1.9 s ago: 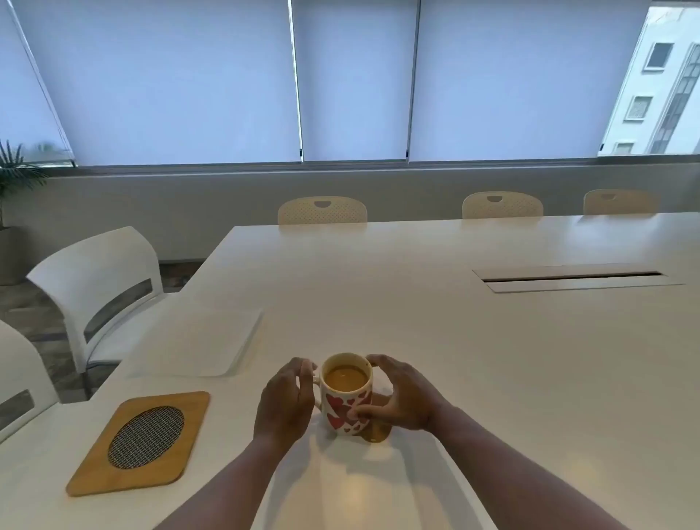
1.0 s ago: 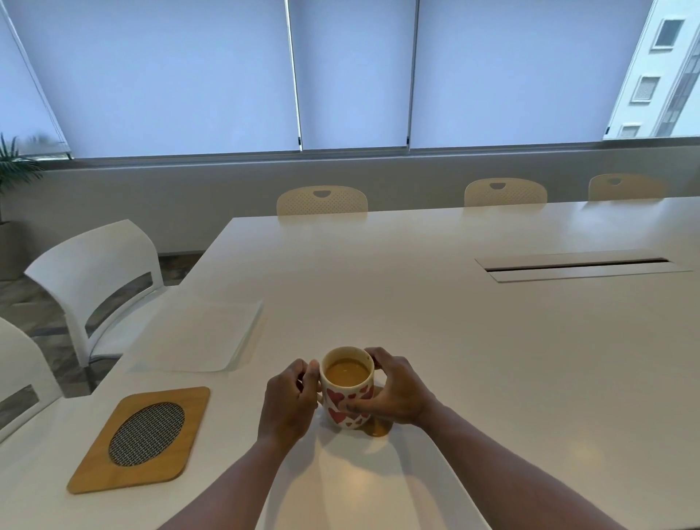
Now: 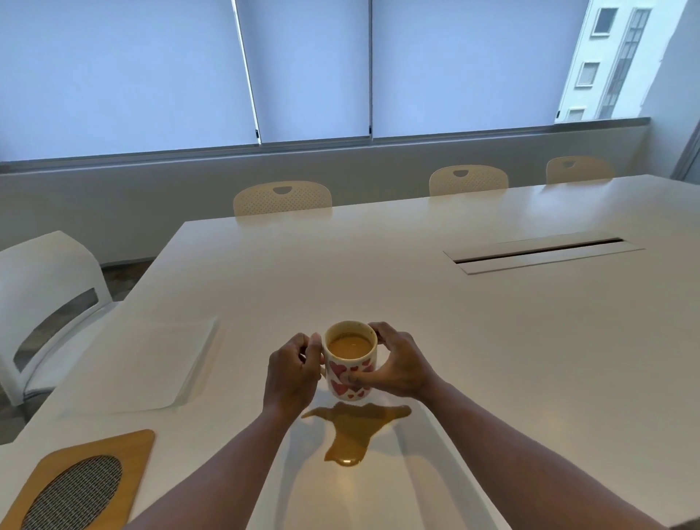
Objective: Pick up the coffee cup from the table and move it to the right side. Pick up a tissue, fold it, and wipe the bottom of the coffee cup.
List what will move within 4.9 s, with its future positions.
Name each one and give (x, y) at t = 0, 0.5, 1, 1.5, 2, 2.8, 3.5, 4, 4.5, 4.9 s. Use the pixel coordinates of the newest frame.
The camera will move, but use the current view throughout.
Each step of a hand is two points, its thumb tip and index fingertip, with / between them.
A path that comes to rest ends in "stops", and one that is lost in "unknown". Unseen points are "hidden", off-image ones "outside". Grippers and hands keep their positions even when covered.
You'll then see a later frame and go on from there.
white coffee mug with red hearts: (350, 361) (366, 340) (371, 335) stops
left hand: (316, 334)/(319, 354) (332, 314)/(338, 333) (339, 311)/(344, 327) (342, 311)/(345, 327) (336, 307)/(338, 315) (264, 318)/(266, 313) (195, 359)/(188, 347) (181, 374)/(166, 365) (192, 382)/(166, 366) (184, 388)/(172, 375)
right hand: (341, 372)/(355, 327) (358, 350)/(372, 311) (363, 344)/(378, 309) (364, 346)/(378, 312) (362, 324)/(380, 296) (288, 308)/(296, 280) (226, 344)/(224, 325) (201, 377)/(195, 358) (200, 384)/(195, 367) (202, 387)/(197, 373)

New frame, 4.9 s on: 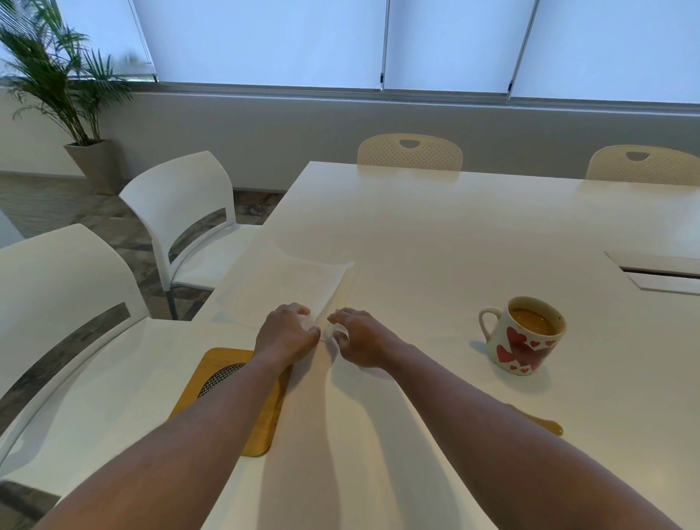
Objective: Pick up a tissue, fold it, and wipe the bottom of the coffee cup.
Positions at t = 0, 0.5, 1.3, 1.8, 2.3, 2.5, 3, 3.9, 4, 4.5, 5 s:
white paper tissue: (284, 290) (308, 262) (399, 224) (428, 255) (429, 279) (439, 285) (442, 291) (444, 309) (442, 307) (449, 291) (523, 269)
left hand: (319, 326)/(307, 310) (308, 256)/(304, 255) (337, 214)/(343, 213) (361, 249)/(356, 252) (402, 264)/(399, 266) (417, 273)/(413, 279) (422, 289)/(418, 279) (429, 288)/(409, 269) (422, 283)/(404, 265) (404, 276)/(402, 274) (441, 293)/(436, 288)
right hand: (338, 332)/(331, 316) (335, 333)/(330, 316) (397, 230)/(373, 233) (410, 256)/(417, 258) (417, 279)/(423, 271) (436, 275)/(436, 271) (462, 296)/(464, 272) (496, 274)/(477, 276) (483, 273)/(465, 278) (480, 288)/(478, 274) (537, 275)/(551, 274)

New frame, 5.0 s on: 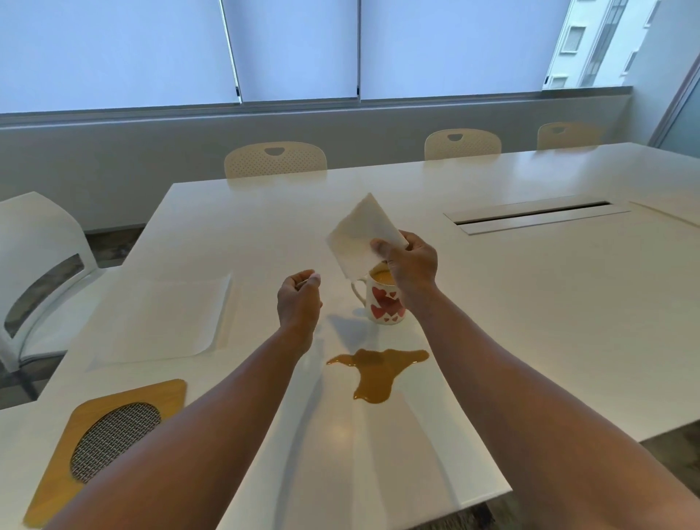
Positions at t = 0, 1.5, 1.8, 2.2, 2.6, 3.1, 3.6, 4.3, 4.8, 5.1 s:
white coffee mug with red hearts: (385, 297) (392, 288) (392, 287) (392, 285) (394, 271) (388, 257) (386, 249) (395, 243) (384, 241) (393, 240)
white paper tissue: (364, 236) (414, 272) (415, 272) (420, 275) (420, 268) (408, 290) (403, 289) (406, 277) stops
left hand: (312, 275)/(309, 272) (356, 264)/(367, 274) (362, 271)/(371, 275) (363, 272)/(368, 273) (366, 260)/(372, 260) (357, 248)/(363, 246) (357, 242)/(362, 238) (366, 233)/(367, 230) (355, 235)/(358, 230) (362, 234)/(366, 229)
right hand: (375, 238)/(386, 234) (415, 285)/(396, 263) (415, 287)/(398, 264) (424, 293)/(404, 267) (418, 284)/(394, 256) (411, 298)/(403, 269) (407, 298)/(407, 280) (393, 283)/(390, 268) (410, 292)/(407, 272) (405, 284)/(400, 265)

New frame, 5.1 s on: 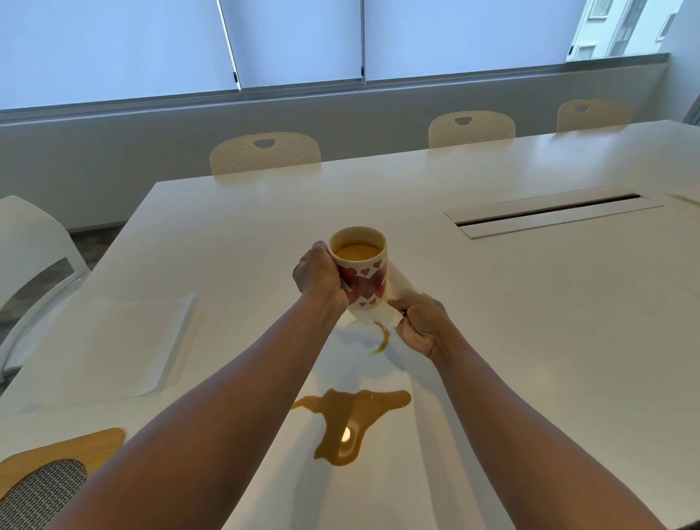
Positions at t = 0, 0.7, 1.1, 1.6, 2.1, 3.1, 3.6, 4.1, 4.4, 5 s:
white coffee mug with red hearts: (360, 268) (349, 259) (354, 270) (365, 270) (353, 261) (360, 279) (368, 271) (353, 265) (354, 271) (360, 276)
white paper tissue: (386, 303) (375, 307) (392, 294) (380, 311) (371, 309) (401, 287) (376, 315) (386, 306) (405, 287) (390, 253)
left hand: (332, 253)/(337, 247) (318, 246)/(323, 239) (325, 257)/(330, 248) (334, 255)/(339, 249) (315, 245)/(324, 240) (329, 263)/(336, 257) (338, 255)/(343, 248) (322, 251)/(327, 243) (324, 255)/(328, 246) (325, 256)/(332, 251)
right hand: (386, 310)/(382, 285) (380, 322)/(377, 300) (393, 307)/(393, 282) (361, 307)/(357, 284) (371, 322)/(364, 296) (389, 289)/(386, 277) (367, 291)/(358, 281) (389, 309)/(377, 294) (415, 290)/(406, 277) (376, 264)/(365, 252)

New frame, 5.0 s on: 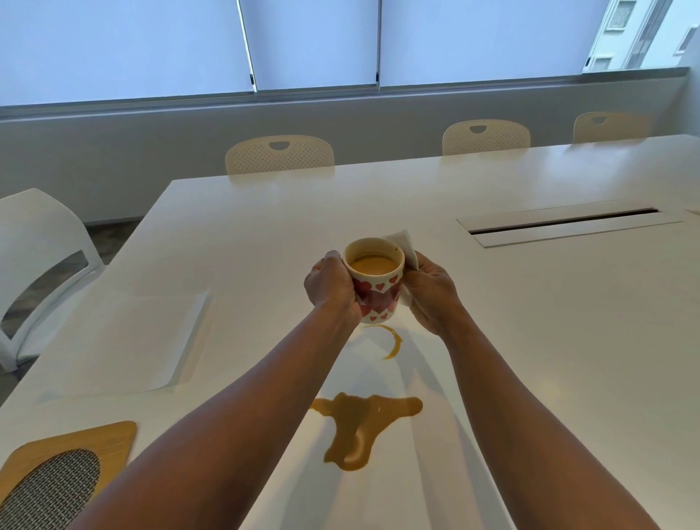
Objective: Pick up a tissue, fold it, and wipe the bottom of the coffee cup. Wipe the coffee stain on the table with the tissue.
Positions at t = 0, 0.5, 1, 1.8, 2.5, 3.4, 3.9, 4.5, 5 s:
white coffee mug with red hearts: (375, 281) (354, 280) (347, 280) (347, 283) (342, 282) (337, 279) (334, 287) (328, 286) (338, 292)
white paper tissue: (406, 259) (398, 298) (392, 333) (378, 343) (357, 329) (360, 348) (412, 324) (360, 327) (422, 334)
left hand: (341, 259)/(347, 255) (316, 264)/(325, 258) (310, 264)/(316, 257) (310, 267)/(317, 261) (308, 268)/(314, 261) (303, 264)/(307, 258) (300, 273)/(304, 265) (295, 273)/(301, 265) (304, 277)/(310, 271)
right hand: (391, 269)/(381, 257) (404, 294)/(394, 286) (412, 327)/(402, 319) (364, 344)/(384, 330) (368, 325)/(362, 316) (363, 333)/(365, 332) (425, 307)/(426, 302) (372, 313)/(367, 314) (424, 316)/(425, 318)

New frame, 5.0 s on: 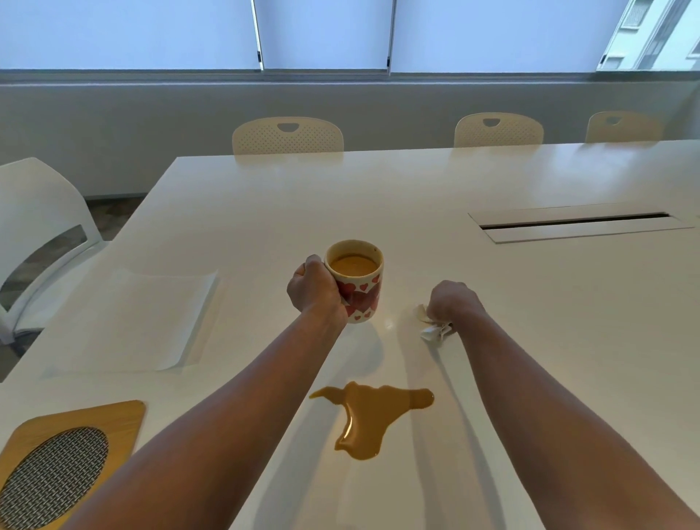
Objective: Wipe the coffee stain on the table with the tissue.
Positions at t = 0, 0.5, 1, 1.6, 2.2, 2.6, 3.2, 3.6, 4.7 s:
white coffee mug with red hearts: (355, 281) (358, 279) (355, 283) (384, 297) (392, 301) stops
white paper tissue: (433, 327) (386, 318) (402, 330) (446, 332) (445, 333) (443, 344) (426, 376) (405, 394) (369, 405)
left hand: (319, 264)/(326, 258) (320, 264)/(326, 257) (320, 267)/(325, 262) (351, 281)/(356, 277) (360, 284)/(366, 281) (358, 282)/(370, 284) (310, 302)/(310, 304) (277, 340)/(285, 332) (274, 346)/(285, 340)
right hand: (436, 309)/(436, 311) (400, 299)/(396, 300) (390, 321)/(392, 315) (449, 312)/(450, 311) (448, 314)/(450, 312) (441, 324)/(444, 321) (424, 358)/(425, 357) (404, 382)/(411, 376) (364, 387)/(350, 377)

